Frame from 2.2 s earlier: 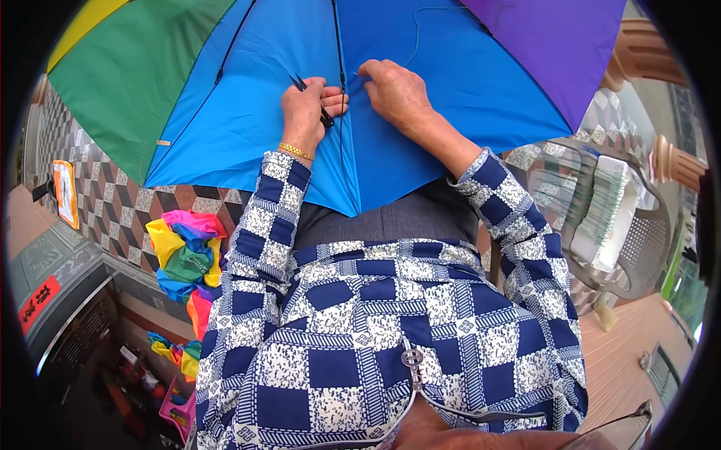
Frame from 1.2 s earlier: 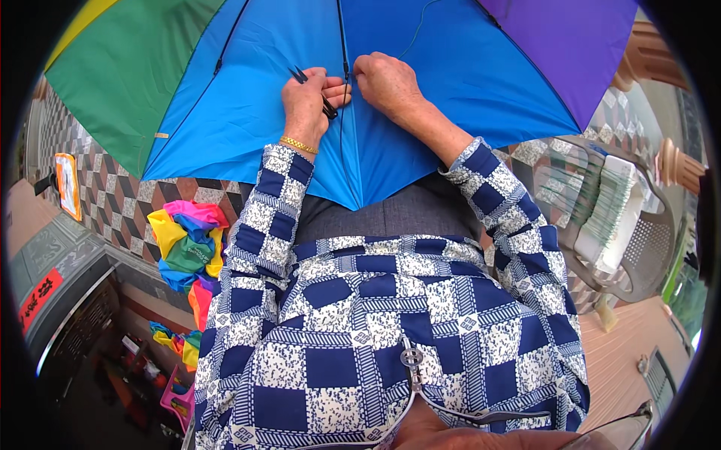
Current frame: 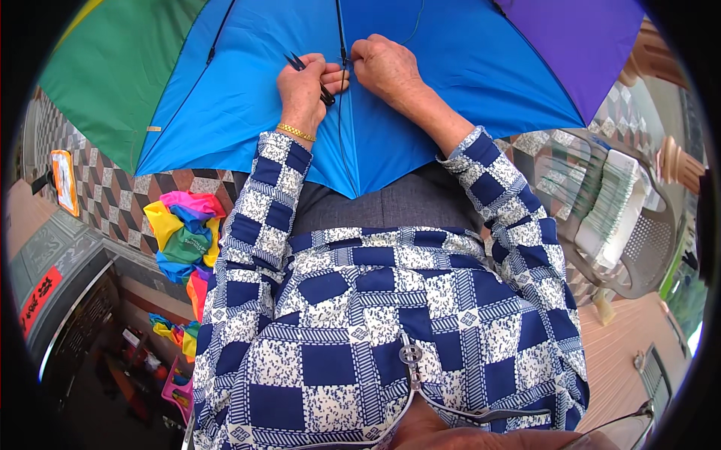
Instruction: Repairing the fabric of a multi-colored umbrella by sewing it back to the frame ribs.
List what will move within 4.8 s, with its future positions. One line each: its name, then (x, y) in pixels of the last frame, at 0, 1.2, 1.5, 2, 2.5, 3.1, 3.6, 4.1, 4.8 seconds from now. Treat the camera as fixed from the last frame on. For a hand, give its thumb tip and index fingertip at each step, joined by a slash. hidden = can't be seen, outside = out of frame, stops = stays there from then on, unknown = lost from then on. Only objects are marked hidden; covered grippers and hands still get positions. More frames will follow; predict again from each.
left hand: (321, 58)/(322, 58) (319, 60)/(321, 59) (319, 59)/(322, 58) (320, 60)/(320, 58) (320, 59)/(322, 57) (330, 58)/(327, 57) (337, 61)/(330, 59) (339, 53)/(338, 55) (323, 55)/(325, 57)
right hand: (362, 57)/(358, 57) (367, 58)/(363, 58) (359, 54)/(356, 55) (361, 55)/(360, 56) (360, 53)/(357, 53) (355, 52)/(352, 50) (353, 57)/(351, 53) (353, 58)/(351, 53) (349, 70)/(359, 72)

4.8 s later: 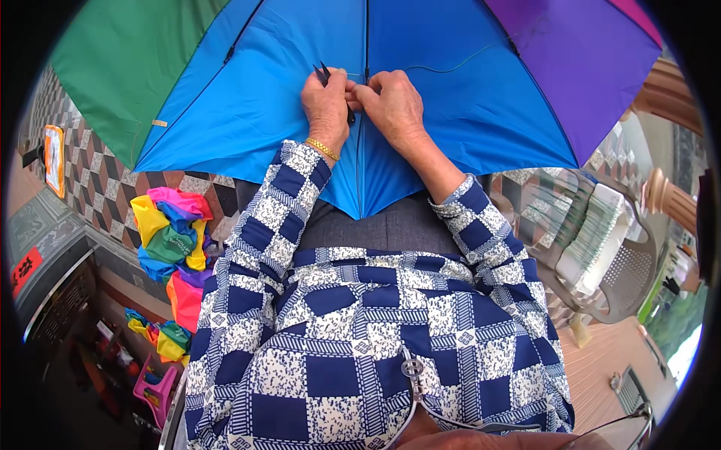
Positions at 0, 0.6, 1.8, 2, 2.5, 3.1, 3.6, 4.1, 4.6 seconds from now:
black thread snips: (335, 92) (339, 90) (347, 92) (348, 91) (350, 91) (352, 89) (351, 88) (352, 90) (345, 89)
sewing needle with green thread: (354, 74) (358, 73) (366, 73) (367, 74) (368, 75) (372, 74) (371, 74) (378, 72) (468, 46)
left hand: (342, 70)/(343, 73) (346, 69)/(346, 73) (355, 71)/(355, 74) (357, 71)/(355, 74) (359, 71)/(359, 76) (364, 70)/(362, 76) (366, 70)/(363, 76) (366, 70)/(364, 75) (361, 67)/(360, 73)
right hand: (365, 89)/(373, 92) (369, 87)/(370, 89) (375, 86)/(377, 90) (375, 85)/(377, 90) (376, 85)/(378, 90) (377, 84)/(379, 90) (375, 86)/(376, 89) (385, 72)/(383, 69) (490, 44)/(484, 46)

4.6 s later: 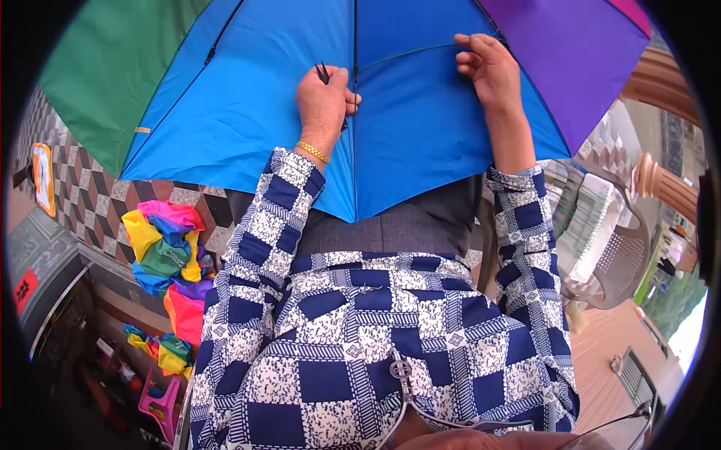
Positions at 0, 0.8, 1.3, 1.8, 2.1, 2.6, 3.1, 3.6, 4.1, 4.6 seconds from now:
black thread snips: (331, 92) (317, 104) (331, 104) (320, 106) (320, 106) (327, 101) (331, 98) (330, 99) (324, 103) (326, 104)
sewing needle with green thread: (454, 44) (649, 112) (390, 64) (355, 74) (353, 74) (350, 71) (351, 70) (346, 68) (337, 70) (337, 67)
left hand: (346, 70)/(346, 75) (325, 75)/(328, 79) (336, 72)/(339, 73) (325, 75)/(328, 76) (325, 75)/(328, 76) (339, 72)/(339, 74) (346, 69)/(345, 71) (336, 67)/(336, 70) (326, 70)/(326, 73) (327, 68)/(324, 72)
right hand: (476, 41)/(470, 43) (664, 131)/(664, 137) (407, 66)/(406, 64) (373, 75)/(371, 75) (370, 75)/(366, 74) (360, 70)/(358, 68) (364, 70)/(360, 68) (374, 77)/(378, 73) (373, 86)/(373, 85) (358, 85)/(357, 87)

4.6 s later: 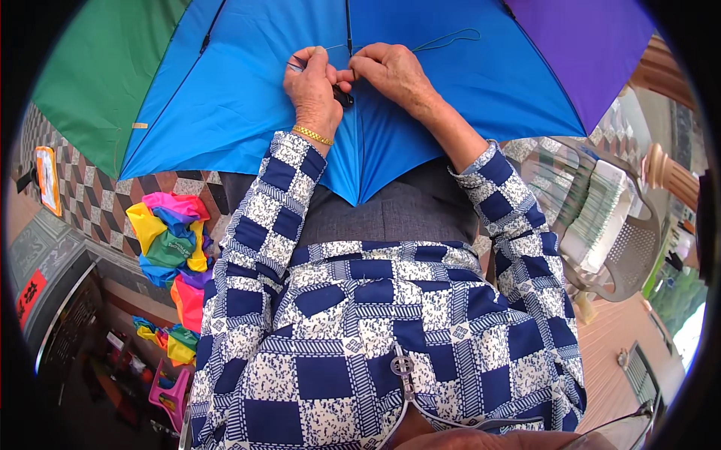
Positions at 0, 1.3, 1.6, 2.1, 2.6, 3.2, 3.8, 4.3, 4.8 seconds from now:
black thread snips: (323, 84) (327, 85) (327, 83) (329, 80) (333, 80) stops
sewing needle with green thread: (333, 47) (338, 50) (340, 48) (344, 49) (346, 51) (349, 49) stops
left hand: (322, 48)/(320, 53) (324, 50)/(326, 56) (326, 50)/(328, 56) (332, 49)/(332, 54) (334, 50)/(335, 56) (337, 49)/(339, 54) (346, 46)/(347, 51) (335, 49)/(337, 55) unknown

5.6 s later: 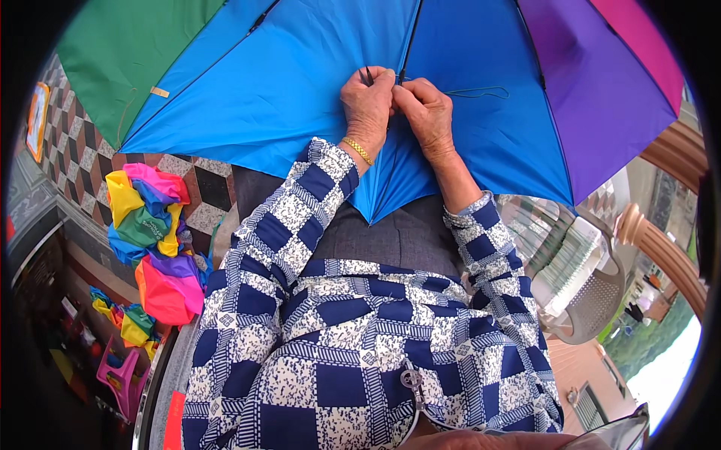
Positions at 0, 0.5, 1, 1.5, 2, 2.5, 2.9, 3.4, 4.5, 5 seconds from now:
multi-colored umbrella: (402, 74) (398, 73) (401, 72) (402, 74) (399, 73) (397, 73) (387, 70) (373, 73) (350, 65) (359, 71)
black thread snips: (373, 94) (371, 92) (373, 93) (375, 93) (373, 95) (369, 97) (359, 95) (345, 99) (354, 78) (366, 79)
sewing needle with green thread: (398, 74) (398, 76) (406, 71) (407, 80) (402, 76) (461, 72) (559, 94) (635, 158) hidden hidden
left hand: (391, 71)/(391, 78) (390, 71)/(388, 76) (394, 71)/(390, 77) (395, 70)/(391, 76) (393, 72)/(388, 77) (384, 62)/(386, 75) (373, 62)/(375, 75) (358, 65)/(359, 76) (356, 80)/(358, 69) (375, 87)/(374, 80)
right hand: (398, 91)/(398, 92) (402, 95)/(402, 95) (422, 77)/(419, 73) (425, 109)/(418, 105) (412, 77)/(409, 76) (474, 79)/(472, 78) (568, 98)/(566, 97) (654, 159)/(654, 161) unknown

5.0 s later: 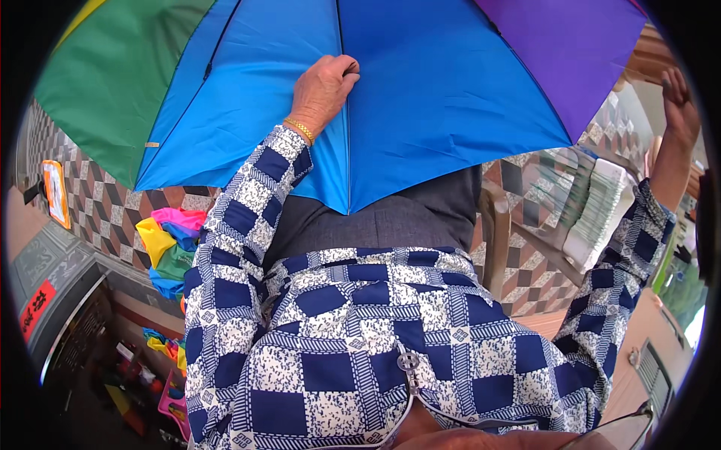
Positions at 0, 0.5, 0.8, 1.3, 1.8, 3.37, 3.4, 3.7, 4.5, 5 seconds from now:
multi-colored umbrella: (342, 65) (354, 71) (354, 71) (354, 71) (354, 71) (348, 85) (348, 86) (365, 89) stops
black thread snips: (346, 71) (349, 62) (344, 51) (336, 68) (334, 71) (351, 74) (352, 75) (347, 75) (344, 77) (336, 69)
sewing needle with green thread: hidden (642, 52) (396, 73) (370, 55) (443, 75) (662, 147) (664, 147) (661, 124) (380, 74) (372, 60)
left hand: (357, 75)/(354, 69) (367, 68)/(361, 66) (378, 53)/(371, 53) (369, 54)/(364, 57) (355, 50)/(351, 57) (354, 79)/(347, 68) (357, 81)/(351, 70) (368, 81)/(361, 77) (383, 75)/(375, 75) (368, 63)/(362, 63)

